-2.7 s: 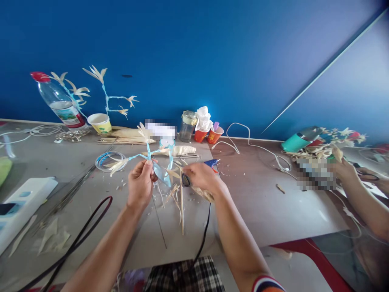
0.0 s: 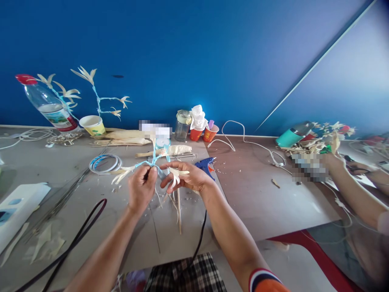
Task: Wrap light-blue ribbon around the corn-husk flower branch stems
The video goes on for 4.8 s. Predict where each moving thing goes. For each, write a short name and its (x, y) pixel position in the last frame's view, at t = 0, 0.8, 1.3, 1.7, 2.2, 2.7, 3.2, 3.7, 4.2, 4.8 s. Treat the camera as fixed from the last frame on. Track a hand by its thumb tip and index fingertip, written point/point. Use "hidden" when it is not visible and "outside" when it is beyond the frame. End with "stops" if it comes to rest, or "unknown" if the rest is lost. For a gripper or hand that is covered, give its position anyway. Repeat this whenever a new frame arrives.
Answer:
corn-husk flower branch with blue-wrapped stems: (153, 165) (154, 164) (166, 170) (165, 167) (158, 168) (133, 163) (135, 162) (143, 163) (150, 165) (156, 164)
light-blue ribbon strip: (162, 173) (168, 162) (178, 164) (173, 167) (172, 165) (158, 166) (157, 166) (155, 167) (156, 167) (161, 165)
left hand: (155, 169)/(151, 180) (155, 169)/(152, 183) (167, 177)/(161, 187) (167, 172)/(162, 182) (164, 172)/(162, 173) (138, 162)/(137, 165) (144, 165)/(142, 165) (149, 169)/(149, 169) (155, 169)/(156, 170) (160, 170)/(158, 171)
right hand: (167, 174)/(161, 168) (177, 159)/(174, 158) (185, 155)/(184, 154) (180, 171)/(177, 166) (179, 180)/(173, 175) (181, 164)/(177, 170) (170, 160)/(169, 162) (156, 169)/(159, 172) (159, 168)/(156, 167) (165, 166)/(159, 170)

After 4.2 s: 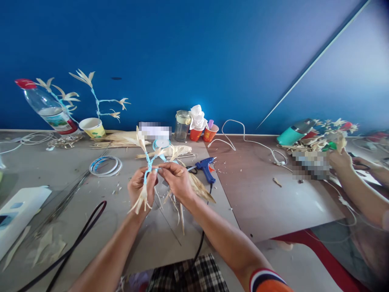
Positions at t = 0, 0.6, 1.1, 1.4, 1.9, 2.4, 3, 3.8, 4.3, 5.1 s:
corn-husk flower branch with blue-wrapped stems: (150, 166) (155, 165) (159, 166) stops
light-blue ribbon strip: (156, 168) (160, 166) (165, 175) (166, 175) (165, 172) (163, 175) (164, 176) (162, 170) (163, 169) (162, 166)
left hand: (154, 170)/(155, 171) (159, 171)/(158, 172) (163, 170)/(158, 180) (162, 168)/(159, 178) (162, 169)/(160, 172) (161, 167)/(157, 172) (161, 167)/(157, 170) (160, 167)/(157, 173) (162, 167)/(158, 173) (158, 171)/(162, 171)
right hand: (158, 169)/(155, 168) (165, 167)/(158, 171) (166, 168)/(163, 171) (167, 167)/(164, 169) (169, 166)/(164, 167) (167, 167)/(164, 172) (167, 168)/(162, 171) (165, 170)/(164, 172) (167, 168)/(163, 169) (167, 166)/(164, 168)

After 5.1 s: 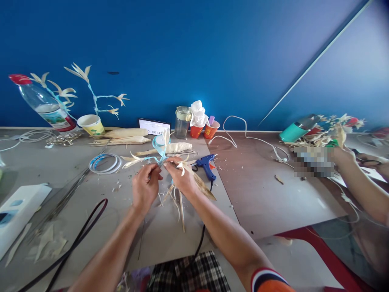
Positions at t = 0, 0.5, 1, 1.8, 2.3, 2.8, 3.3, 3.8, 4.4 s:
left hand: (158, 169)/(161, 169) (160, 169)/(156, 164) (159, 167)/(162, 167) (159, 164)/(161, 170) (164, 166)/(161, 171) (160, 165)/(156, 170) (161, 166)/(157, 172) (162, 164)/(161, 164) (160, 165)/(157, 162)

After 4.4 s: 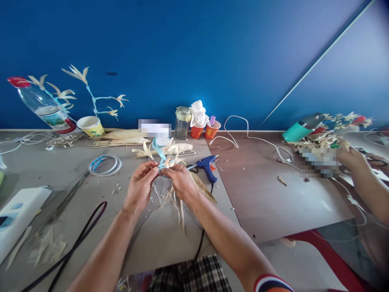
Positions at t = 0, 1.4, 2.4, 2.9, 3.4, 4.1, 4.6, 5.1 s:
corn-husk flower branch with blue-wrapped stems: (162, 164) (162, 165) (165, 166) (160, 165) (155, 165) (156, 165) (150, 163) (180, 188)
light-blue ribbon strip: (162, 166) (162, 168) (166, 167) (160, 171) (161, 174) (168, 171) (172, 160) (185, 167)
left hand: (159, 167)/(156, 165) (158, 167)/(153, 169) (169, 176)/(161, 169) (161, 168)/(156, 172) (156, 166)/(152, 170) (158, 167)/(154, 170) (154, 166)/(148, 170) (178, 184)/(169, 184)
right hand: (160, 167)/(161, 170) (166, 170)/(163, 170) (167, 169)/(163, 171) (165, 172)/(159, 170) (161, 180)/(169, 188) (179, 171)/(175, 172) (190, 155)/(190, 160) (196, 146)/(194, 148)

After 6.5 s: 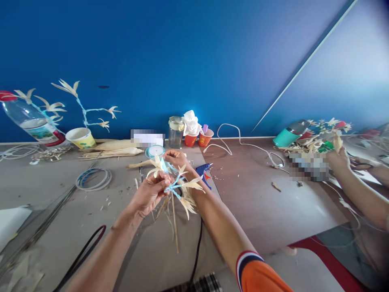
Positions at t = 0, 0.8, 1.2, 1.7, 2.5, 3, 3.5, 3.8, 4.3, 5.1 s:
corn-husk flower branch with blue-wrapped stems: (172, 186) (156, 173) (157, 170) (158, 170) (159, 170) (159, 169) (158, 171) (157, 170) (157, 171) (163, 169)
light-blue ribbon strip: (169, 167) (159, 179) (157, 176) (156, 181) (155, 182) (157, 176) (157, 176) (156, 175) (156, 177) (142, 180)
left hand: (172, 181)/(166, 181) (154, 170)/(149, 171) (154, 170)/(153, 173) (155, 170)/(152, 171) (155, 169)/(153, 171) (157, 170)/(153, 173) (158, 171)/(151, 171) (157, 170)/(150, 170) (158, 170)/(151, 171) (170, 181)/(167, 181)
right hand: (162, 157)/(163, 157) (181, 182)/(178, 188) (154, 181)/(157, 182) (156, 177)/(162, 181) (160, 175)/(163, 176) (161, 176)/(165, 177) (160, 175)/(164, 176) (161, 175)/(165, 176) (162, 174)/(164, 177) (165, 173)/(163, 172)

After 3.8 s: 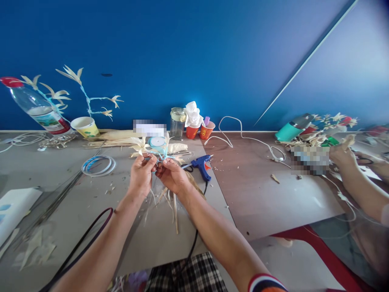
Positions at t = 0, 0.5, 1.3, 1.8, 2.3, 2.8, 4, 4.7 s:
light-blue ribbon strip: (157, 162) (157, 164) (144, 166) (143, 168) (141, 168) stops
left hand: (159, 157)/(152, 157) (159, 157)/(153, 158) (170, 168)/(168, 169) (172, 170)/(168, 172) (170, 167)/(169, 169) (168, 164)/(166, 164) (161, 160)/(160, 161) (164, 164)/(162, 157)
right hand: (163, 162)/(166, 163) (163, 161)/(165, 164) (166, 160)/(164, 160) (166, 162)/(168, 165) (168, 161)/(167, 165) (167, 160)/(165, 164) (171, 158)/(173, 161) (173, 156)/(175, 158)

